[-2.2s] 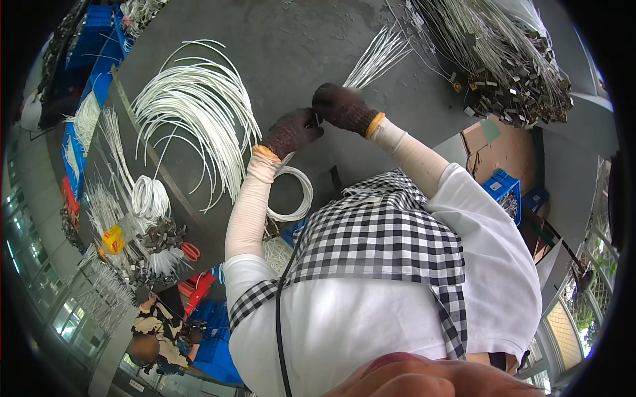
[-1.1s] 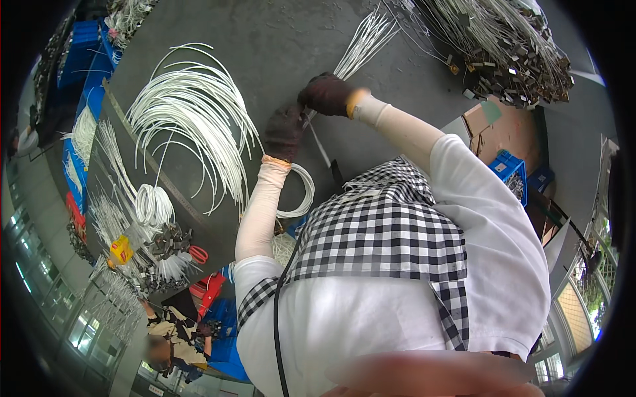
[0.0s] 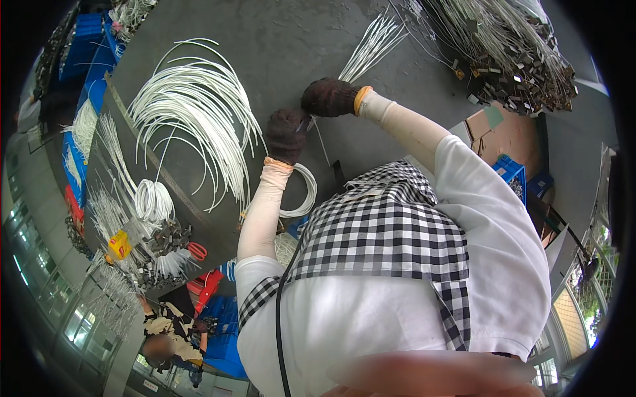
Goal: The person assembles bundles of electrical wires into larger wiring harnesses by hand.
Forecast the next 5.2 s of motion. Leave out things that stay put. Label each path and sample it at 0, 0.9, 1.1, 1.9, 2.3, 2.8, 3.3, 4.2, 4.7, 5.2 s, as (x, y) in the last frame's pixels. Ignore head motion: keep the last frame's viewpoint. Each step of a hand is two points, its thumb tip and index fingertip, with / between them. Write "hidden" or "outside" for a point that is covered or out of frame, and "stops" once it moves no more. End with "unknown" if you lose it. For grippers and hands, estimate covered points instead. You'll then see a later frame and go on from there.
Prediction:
coiled white wire bundle: (310, 124) (301, 124) (303, 124) (292, 141) (288, 147) (209, 170) (149, 190) (142, 198) (145, 190) (138, 206)
left hand: (304, 118)/(302, 114) (290, 127)/(286, 129) (296, 128)/(291, 128) (272, 150)/(266, 145) (275, 184)/(262, 182) (202, 199)/(195, 193) (142, 201)/(139, 205) (139, 211)/(142, 212) (136, 206)/(138, 204) (112, 216)/(105, 216)
right hand: (310, 107)/(309, 105) (355, 83)/(348, 76) (319, 106)/(306, 103) (327, 113)/(314, 106) (319, 108)/(310, 109) (302, 65)/(276, 46) (333, 137)/(322, 123) (315, 146)/(308, 135) (312, 146)/(307, 138) (319, 151)/(315, 143)

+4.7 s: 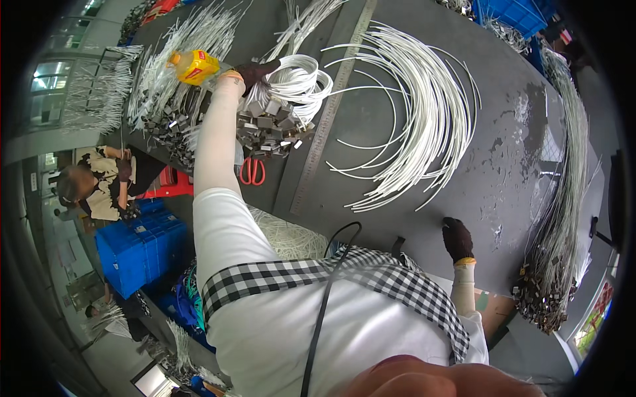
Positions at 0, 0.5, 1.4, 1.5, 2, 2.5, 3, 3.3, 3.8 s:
pair of white sleeves: hidden hidden hidden (450, 139) (476, 190) (489, 171) (484, 159) (486, 183) (557, 172)
left hand: (272, 71)/(266, 71) (287, 47)/(278, 34) (434, 185)/(426, 172) (425, 180)/(419, 168) (454, 227)/(452, 225) (452, 236)/(451, 236) (451, 229)/(455, 225) (462, 251)/(462, 248) (523, 205)/(527, 201)
right hand: (445, 227)/(446, 218) (444, 233)/(444, 225) (455, 273)/(455, 267) (456, 277)/(457, 269) (458, 219)/(452, 213) (459, 213)/(458, 205) (457, 224)/(452, 217) (463, 237)/(459, 227) (481, 286)/(490, 280)

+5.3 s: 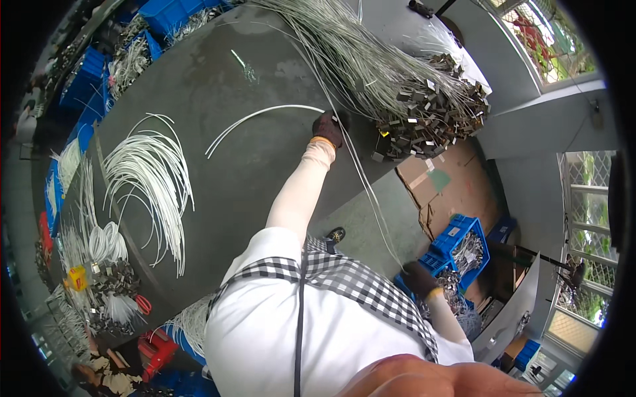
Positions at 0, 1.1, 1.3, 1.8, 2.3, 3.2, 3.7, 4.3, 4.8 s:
pair of white sleeves: (264, 110) (260, 73) (270, 61) (283, 39) (285, 52) (302, 53) (303, 52) (378, 92) (328, 47)
thin wire pair with connector: (366, 184) (358, 166) (366, 165) (375, 163) (370, 162) (375, 164) (376, 164) (393, 167) (388, 157)
left hand: (337, 119)/(337, 118) (331, 103)/(332, 103) (340, 105)/(345, 105) (336, 100)/(344, 95) (324, 85)/(336, 79) (345, 93)/(358, 89) (345, 92)/(358, 86) (400, 182)/(404, 173) (352, 86)/(361, 85)
right hand: (404, 274)/(405, 271) (394, 224)/(386, 216) (388, 212)/(379, 202) (388, 208)/(380, 196) (388, 212)/(379, 201) (392, 214)/(381, 205) (386, 233)/(383, 216) (398, 191)/(390, 176) (401, 222)/(395, 218)

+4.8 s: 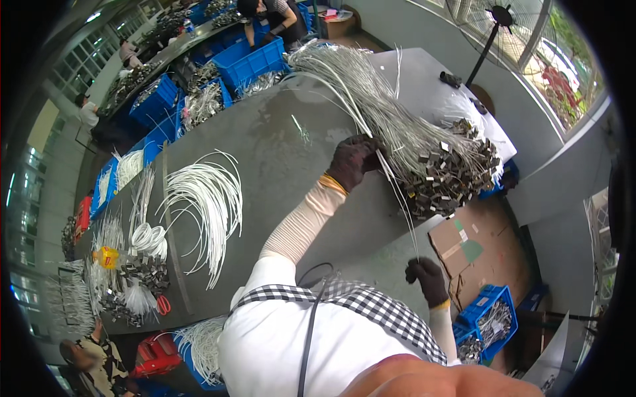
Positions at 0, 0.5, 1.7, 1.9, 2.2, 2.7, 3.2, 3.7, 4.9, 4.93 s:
pair of white sleeves: (358, 117) (382, 148) (357, 153) (372, 157) (358, 142) (366, 150) (384, 147) (396, 156) (356, 158) (356, 161)
thin wire pair with connector: (402, 203) (399, 199) (376, 194) (384, 196) (380, 194) (377, 175) (384, 147) (396, 156) (356, 158) (356, 161)
left hand: (374, 146)/(381, 145) (401, 194)/(405, 194) (352, 144)/(361, 138) (375, 176)/(385, 173) (366, 161)/(377, 159) (379, 189)/(388, 186) (397, 225)/(404, 224) (361, 153)/(381, 153) (287, 61)/(295, 61) (279, 59)/(285, 60)
right hand: (414, 265)/(410, 262) (407, 247)/(402, 244) (397, 257)/(391, 255) (395, 252)/(389, 249) (394, 265)/(390, 261) (393, 267)/(390, 262) (410, 242)/(407, 229) (407, 217)/(399, 212) (417, 264)/(415, 260) (420, 268)/(417, 265)

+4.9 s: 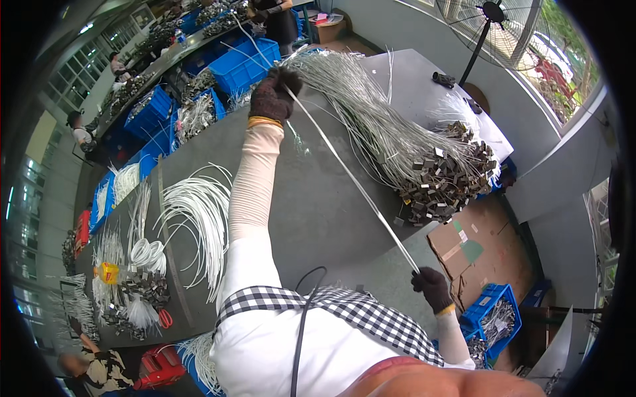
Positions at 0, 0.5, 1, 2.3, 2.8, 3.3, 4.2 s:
pair of white sleeves: (350, 174) (364, 169) (343, 200) (367, 207) (366, 199) (328, 220) (297, 217)
thin wire pair with connector: (350, 174) (365, 170) (343, 201) (371, 209) (368, 200) (331, 220) (291, 199)
left hand: (269, 70)/(276, 71) (286, 71)/(292, 70) (289, 91)/(298, 88) (305, 111)/(315, 109) (273, 98)/(280, 97) (269, 129)/(272, 127) (323, 245)/(331, 252)
right hand: (417, 277)/(415, 275) (399, 264)/(392, 262) (409, 290)/(405, 289) (406, 282)/(403, 278) (409, 287)/(399, 278) (396, 280)/(394, 261) (346, 257)/(343, 244)

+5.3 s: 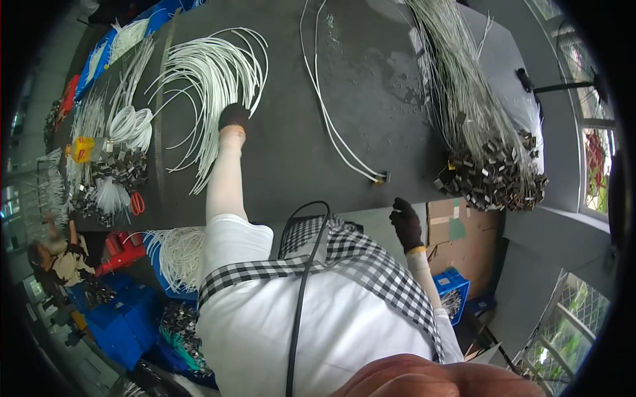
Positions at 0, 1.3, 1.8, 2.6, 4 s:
pair of white sleeves: hidden (446, 133) (437, 120) (446, 123) outside
left hand: (243, 112)/(241, 114) (402, 206)/(406, 203) (403, 201)/(407, 197) (394, 201)/(404, 196) (227, 35)/(240, 32)
right hand: (394, 214)/(397, 200) (424, 179)/(418, 171) (422, 173)/(415, 166) (415, 194)/(410, 191) (448, 181)/(453, 176)

